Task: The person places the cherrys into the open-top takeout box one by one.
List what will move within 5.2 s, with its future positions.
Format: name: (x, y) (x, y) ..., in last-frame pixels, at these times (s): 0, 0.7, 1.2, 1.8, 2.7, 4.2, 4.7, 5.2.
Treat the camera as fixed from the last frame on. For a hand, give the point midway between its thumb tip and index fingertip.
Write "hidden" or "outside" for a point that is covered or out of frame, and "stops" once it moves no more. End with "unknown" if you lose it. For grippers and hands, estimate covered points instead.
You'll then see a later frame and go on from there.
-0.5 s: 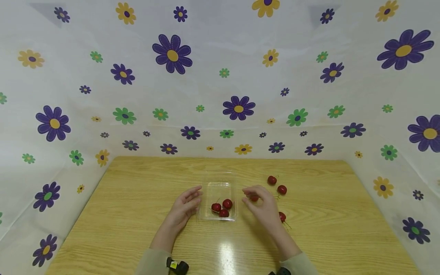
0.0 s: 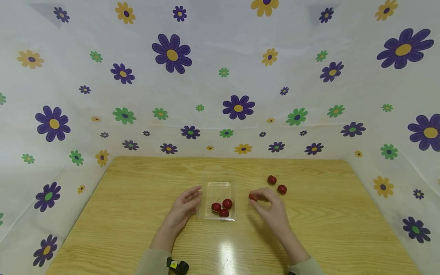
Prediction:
dark red cherry: (279, 217) (279, 217) (279, 217) (279, 217) (279, 217) (279, 215) (274, 208) (265, 200)
right hand: (251, 196) (264, 199) (272, 201) (278, 204) (281, 211) (277, 211) (271, 204) (263, 198)

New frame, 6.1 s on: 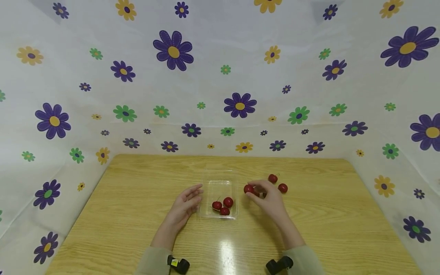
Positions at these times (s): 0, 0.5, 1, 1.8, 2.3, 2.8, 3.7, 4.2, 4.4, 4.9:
dark red cherry: (249, 189) (242, 186) (229, 185) (215, 194) (212, 202) (209, 210) stops
right hand: (248, 187) (241, 183) (229, 183) (215, 193) (212, 200) (212, 203) (214, 198) (220, 191) (223, 189) (235, 184)

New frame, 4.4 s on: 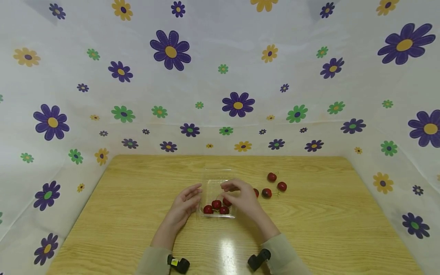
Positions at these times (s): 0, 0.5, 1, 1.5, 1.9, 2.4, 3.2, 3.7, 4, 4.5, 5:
right hand: (222, 188) (234, 183) (246, 180) (257, 179) (265, 178) (274, 178) (285, 178) (286, 179) (285, 181) (281, 183) (281, 183)

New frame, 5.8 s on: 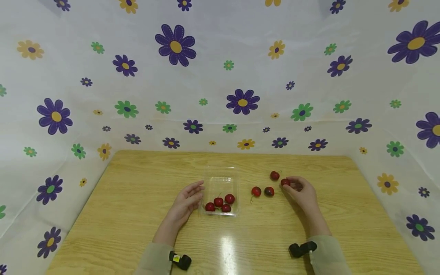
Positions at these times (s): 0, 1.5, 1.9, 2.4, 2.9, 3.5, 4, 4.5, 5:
dark red cherry: (285, 183) (256, 179) (248, 179) (238, 181) (227, 184) (218, 189) (215, 195) stops
right hand: (285, 180) (257, 177) (248, 178) (239, 180) (228, 182) (219, 188) (216, 194) stops

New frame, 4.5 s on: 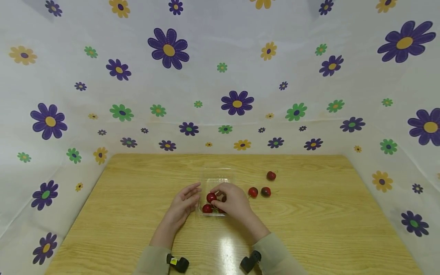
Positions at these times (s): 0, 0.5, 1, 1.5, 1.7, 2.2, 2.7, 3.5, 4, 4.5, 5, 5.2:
right hand: (212, 195) (213, 194) (216, 191) (228, 183) (234, 180) (244, 177) (252, 175) (263, 172) (270, 171) (274, 172) stops

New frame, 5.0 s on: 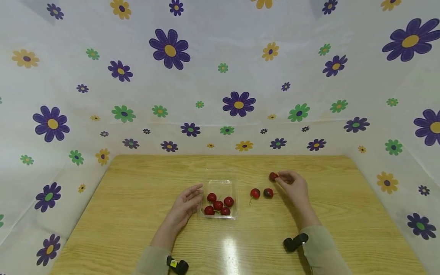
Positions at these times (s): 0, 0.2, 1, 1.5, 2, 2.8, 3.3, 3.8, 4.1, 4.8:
dark red cherry: (273, 177) (273, 177) (273, 177) (273, 177) (275, 177) (267, 176) (257, 177) (246, 178) (240, 180) (228, 186)
right hand: (277, 175) (276, 175) (273, 175) (274, 175) (275, 175) (268, 174) (258, 174) (247, 176) (241, 179) (229, 184)

